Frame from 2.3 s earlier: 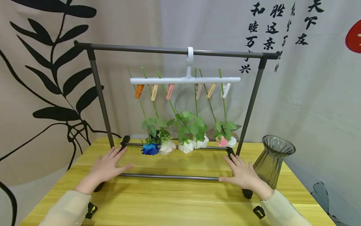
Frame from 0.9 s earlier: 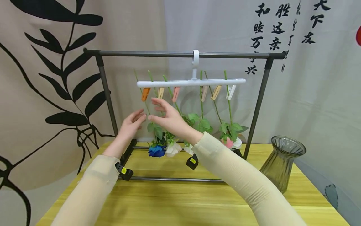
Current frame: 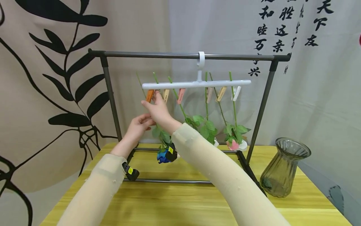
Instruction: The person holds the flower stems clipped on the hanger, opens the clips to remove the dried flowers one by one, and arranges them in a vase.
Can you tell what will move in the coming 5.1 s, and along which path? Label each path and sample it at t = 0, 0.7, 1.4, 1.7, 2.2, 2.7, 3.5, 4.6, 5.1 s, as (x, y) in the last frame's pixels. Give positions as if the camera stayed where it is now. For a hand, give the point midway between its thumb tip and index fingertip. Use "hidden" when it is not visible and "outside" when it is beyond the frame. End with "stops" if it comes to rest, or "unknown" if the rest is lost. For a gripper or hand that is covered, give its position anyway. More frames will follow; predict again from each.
blue rose: (161, 139) (158, 141) (151, 145) (147, 149) (147, 168) (156, 173) (183, 154) (270, 87) (289, 93)
pale pink rose: (174, 140) (174, 140) (174, 140) (174, 140) (174, 140) (174, 140) (174, 140) (174, 140) (173, 132)
left hand: (152, 117) (149, 119) (141, 125) (138, 128) (146, 143) (156, 149) (156, 122) (160, 99) (161, 99)
right hand: (145, 94) (144, 94) (144, 92) (140, 110) (149, 135) (157, 135) (199, 125) (279, 110) (286, 124)

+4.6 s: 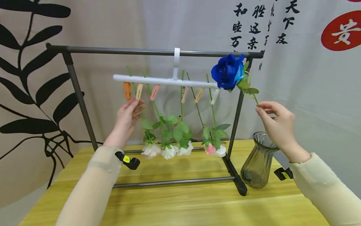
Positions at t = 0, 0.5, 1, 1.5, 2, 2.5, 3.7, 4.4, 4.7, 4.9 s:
blue rose: (243, 85) (261, 91) (259, 102) (260, 125) (254, 126) stops
pale pink rose: (148, 133) (149, 134) (149, 136) (149, 136) (149, 136) (150, 137) (148, 138) (147, 139) (148, 141) (147, 144)
cream yellow clip: (139, 92) (139, 92) (139, 92) (139, 92) (139, 92) (139, 92) (139, 93) (137, 98) (138, 100) (138, 101)
left hand: (136, 98) (137, 99) (137, 99) (137, 100) (138, 100) (138, 101) (136, 103) (137, 109) (138, 111) (139, 116)
right hand: (254, 107) (261, 119) (261, 132) (261, 137) (264, 132) (239, 111) (134, 90) (135, 89) (135, 91) (136, 92)

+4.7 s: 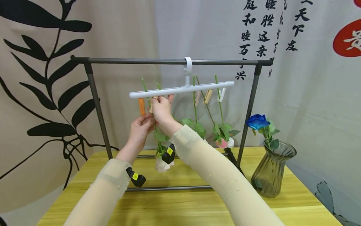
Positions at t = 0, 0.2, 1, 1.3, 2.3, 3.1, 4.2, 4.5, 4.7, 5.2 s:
pale pink rose: (160, 144) (159, 148) (151, 164) (148, 171) (148, 173) (154, 179) (198, 122) (235, 71) (260, 63) (289, 73)
large white rose: (178, 138) (178, 138) (178, 138) (178, 138) (178, 138) (178, 138) (178, 138) (174, 137) (171, 138) (171, 142)
left hand: (151, 116) (152, 120) (150, 136) (148, 143) (146, 139) (156, 147) (161, 107) (161, 106) (158, 105) (158, 105)
right hand: (149, 97) (150, 98) (149, 99) (149, 98) (154, 117) (157, 139) (240, 105) (264, 102) (272, 103) (279, 118)

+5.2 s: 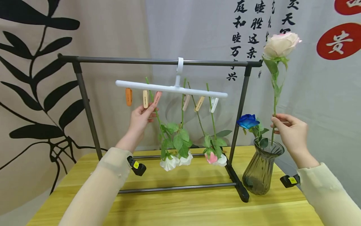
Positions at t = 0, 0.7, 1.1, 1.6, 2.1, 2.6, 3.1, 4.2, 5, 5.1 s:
pale pink rose: (276, 74) (269, 101) (261, 126) (265, 131) (269, 129) (266, 129) (266, 127) stops
large white rose: (166, 142) (169, 139) (173, 140) (176, 139) (177, 140) (176, 140) (177, 140) (178, 140) (170, 144) (170, 144)
right hand: (268, 117) (267, 135) (266, 141) (268, 140) (274, 137) (273, 139) (271, 137) (262, 111) (161, 98) (158, 96)

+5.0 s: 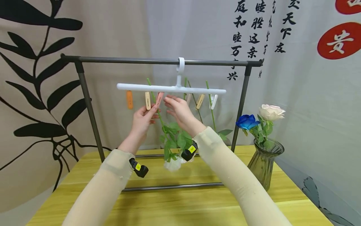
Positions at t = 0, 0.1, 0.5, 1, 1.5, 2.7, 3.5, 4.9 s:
large white rose: (169, 142) (169, 142) (169, 142) (172, 143) (169, 162) (169, 175) (175, 182) (228, 130)
pink clip: (160, 100) (159, 100) (159, 101) (159, 101) (160, 101) (168, 103) stops
left hand: (154, 106) (153, 105) (154, 106) (160, 117) (161, 135) (166, 142) (174, 148) (179, 108)
right hand: (162, 97) (159, 96) (156, 95) (157, 95) (157, 94) (170, 132) (175, 143) (259, 121)

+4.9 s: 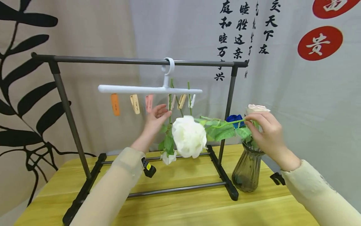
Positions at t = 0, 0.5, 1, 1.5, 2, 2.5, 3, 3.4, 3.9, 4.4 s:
large white rose: (210, 129) (257, 93) (282, 102) (286, 116) (275, 121) stops
right hand: (241, 120) (258, 121) (263, 130) (258, 139) (260, 144) (269, 135) (244, 128) (207, 124) (182, 110) (169, 101)

